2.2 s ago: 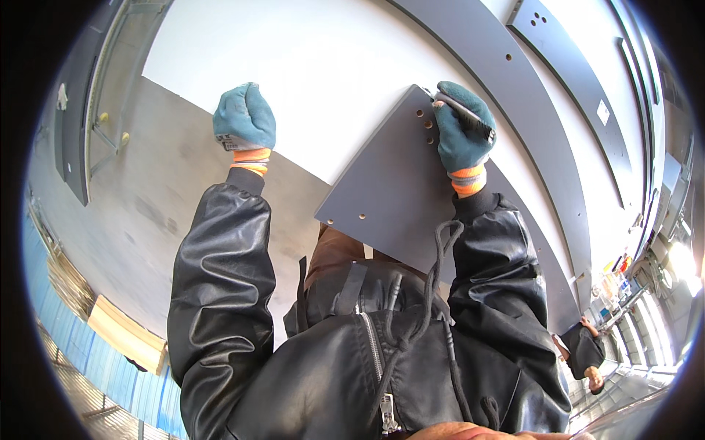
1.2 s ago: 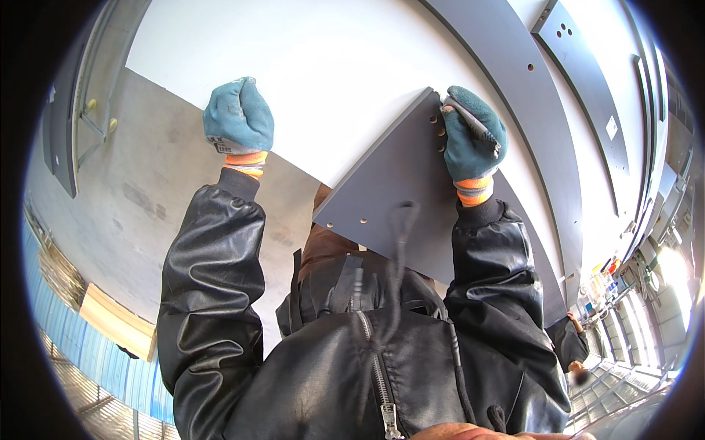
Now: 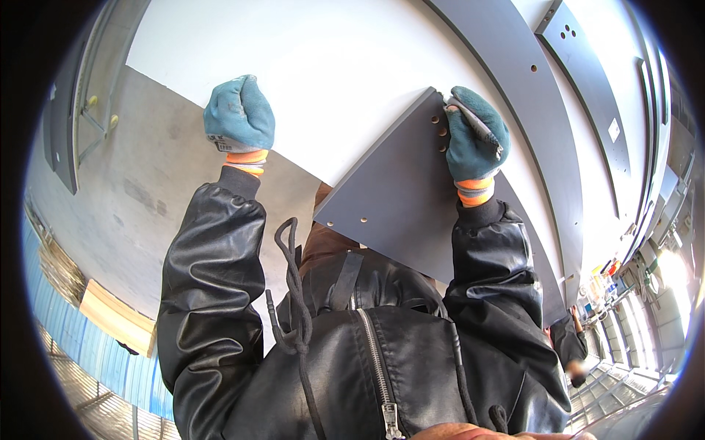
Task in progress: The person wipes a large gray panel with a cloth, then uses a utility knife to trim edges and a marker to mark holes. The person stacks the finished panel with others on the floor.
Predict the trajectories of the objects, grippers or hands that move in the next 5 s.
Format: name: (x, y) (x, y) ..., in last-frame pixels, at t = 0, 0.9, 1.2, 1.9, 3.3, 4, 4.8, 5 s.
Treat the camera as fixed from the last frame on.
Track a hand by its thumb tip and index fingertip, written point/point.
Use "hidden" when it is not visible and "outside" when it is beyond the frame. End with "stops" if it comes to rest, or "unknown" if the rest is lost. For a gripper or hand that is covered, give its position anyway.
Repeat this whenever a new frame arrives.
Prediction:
gray touch-up marker tube: (474, 121) (473, 121) (476, 123) (480, 131) (482, 132) (482, 132) (472, 247) (475, 273)
left hand: (250, 82)/(249, 81) (252, 81)/(249, 82) (251, 80)/(249, 81) (251, 79)/(249, 80) (252, 80)/(250, 79) (253, 79)/(250, 79) (373, 218)/(370, 216) (370, 240)/(378, 244)
right hand: (450, 105)/(457, 93) (450, 105)/(457, 94) (453, 106)/(459, 94) (457, 112)/(463, 105) (458, 113)/(463, 107) (457, 114)/(463, 107) (421, 254)/(421, 220) (426, 280)/(434, 250)

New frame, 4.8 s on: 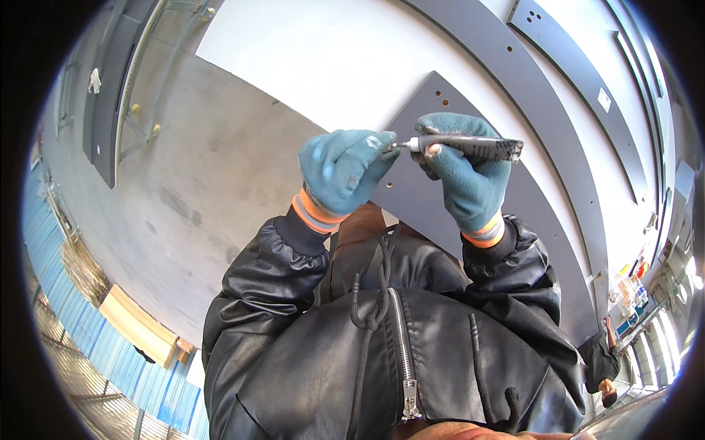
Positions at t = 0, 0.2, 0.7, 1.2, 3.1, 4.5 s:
gray touch-up marker tube: (465, 146) (472, 167) (473, 192) (467, 162) (469, 81) (470, 70)
left hand: (393, 150)/(389, 137) (391, 167)/(394, 152) (400, 187)/(408, 181) (416, 200)/(420, 197) (338, 76)/(317, 65) (339, 76)/(319, 67)
right hand: (426, 151)/(424, 130) (433, 174)/(435, 149) (439, 201)/(436, 180) (444, 183)/(431, 178) (464, 90)/(455, 85) (462, 80)/(452, 73)

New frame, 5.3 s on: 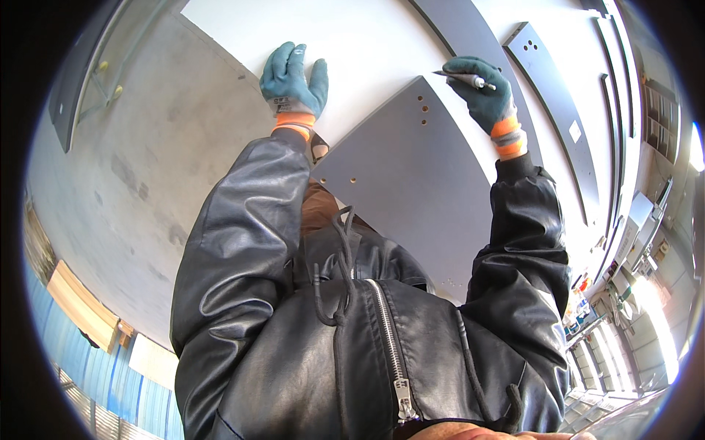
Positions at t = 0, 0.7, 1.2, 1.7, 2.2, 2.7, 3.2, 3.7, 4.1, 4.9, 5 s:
gray touch-up marker tube: (467, 79) (458, 90) (442, 48) (458, 106) (429, 42) (473, 164) (441, 246) (408, 253) (404, 209) (268, 10) (285, 8)
right hand: (450, 80)/(447, 66) (444, 96)/(442, 84) (426, 49)/(424, 36) (447, 104)/(445, 94) (417, 46)/(411, 35) (458, 158)/(465, 148) (430, 240)/(436, 232) (400, 260)/(416, 250) (387, 241)/(408, 225) (326, 165)/(332, 150) (359, 183)/(366, 171)

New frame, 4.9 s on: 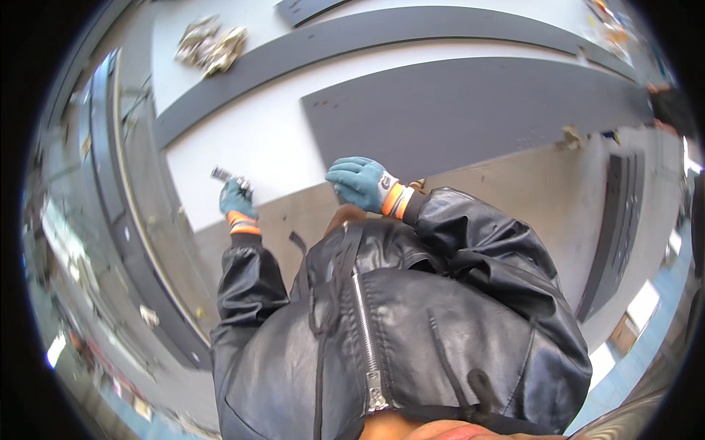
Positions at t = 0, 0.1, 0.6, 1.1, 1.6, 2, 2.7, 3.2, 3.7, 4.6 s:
gray touch-up marker tube: (230, 178) (237, 166) (238, 147) (250, 156) (254, 155) (263, 144) (294, 129) (290, 131) (425, 83) (580, 95)
large wide gray panel: (496, 106) (496, 106) (496, 106) (514, 102) (539, 106) (550, 109) (566, 111) (585, 136) (612, 207) (672, 254)
left hand: (233, 177)/(236, 177) (231, 167)/(234, 170) (234, 142)/(236, 148) (243, 146)/(244, 152) (246, 146)/(247, 153) (247, 139)/(249, 144) (271, 127)/(272, 131) (268, 130)/(267, 134) (370, 76)/(370, 76) (545, 81)/(544, 82)
right hand: (342, 191)/(331, 181) (371, 174)/(364, 164) (431, 181)/(428, 183) (431, 150)/(424, 150) (482, 145)/(476, 143) (492, 148)/(480, 144) (484, 156)/(469, 151) (509, 194)/(496, 189) (549, 290)/(539, 290) (578, 242)/(573, 242)

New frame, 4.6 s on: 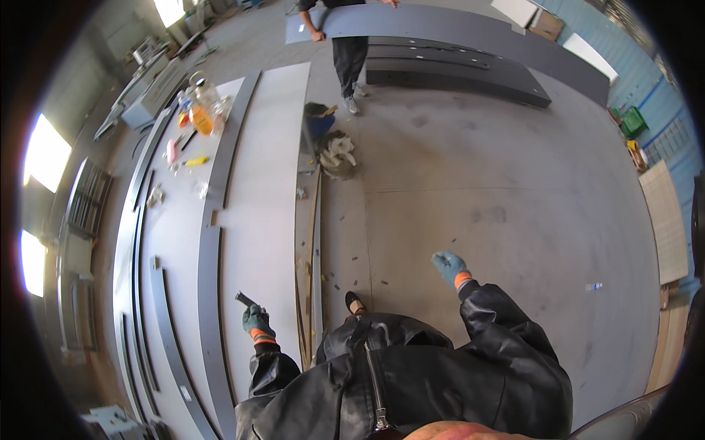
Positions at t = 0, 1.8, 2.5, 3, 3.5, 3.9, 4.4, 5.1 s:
gray touch-up marker tube: (249, 302) (207, 150) (198, 119) (198, 119) hidden hidden hidden hidden
left hand: (252, 303)/(253, 304) (216, 170)/(216, 169) (285, 134)/(277, 132) (338, 90)/(333, 89) (342, 67)/(340, 69) (361, 48)/(360, 51) (348, 49)/(346, 50) (341, 61)/(341, 63)
right hand: (433, 258)/(434, 258) (377, 194)/(383, 200) (380, 185)/(384, 194) (416, 151)/(419, 158) (412, 113)/(414, 119) (408, 97)/(409, 102) (402, 70)/(405, 77) (388, 63)/(388, 68)

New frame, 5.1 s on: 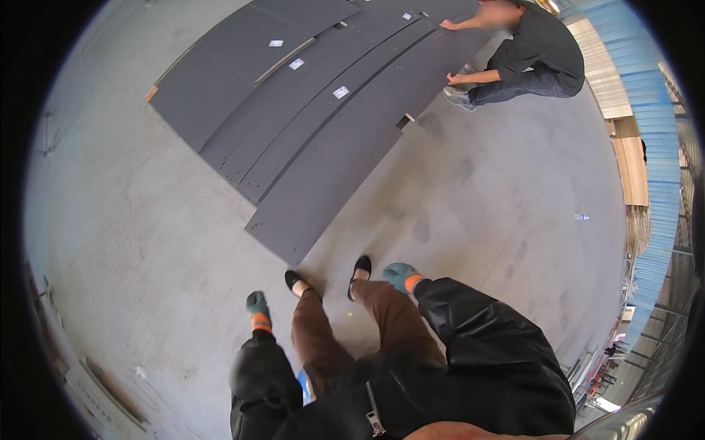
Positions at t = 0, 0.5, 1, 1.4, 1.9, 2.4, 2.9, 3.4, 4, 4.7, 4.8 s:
large wide gray panel: (358, 141) (358, 141) (336, 169) (347, 159) (352, 151) (353, 153) (346, 153) (342, 153) (336, 167) stops
left hand: (258, 291)/(258, 291) (238, 258)/(248, 258) (244, 240)/(248, 236) (245, 235)/(250, 239) (242, 233)/(248, 234) (245, 232)/(250, 234) (244, 233)/(249, 235) (248, 229)/(254, 232) (254, 223)/(247, 218) stops
right hand: (383, 270)/(384, 270) (355, 210)/(357, 213) (339, 206)/(340, 213) (333, 203)/(333, 212) (332, 205)/(332, 211) (333, 206)/(333, 211) (333, 206)/(333, 211) (335, 201)/(335, 208) (324, 240)/(315, 224) (319, 238)/(307, 223) (319, 238)/(307, 224)

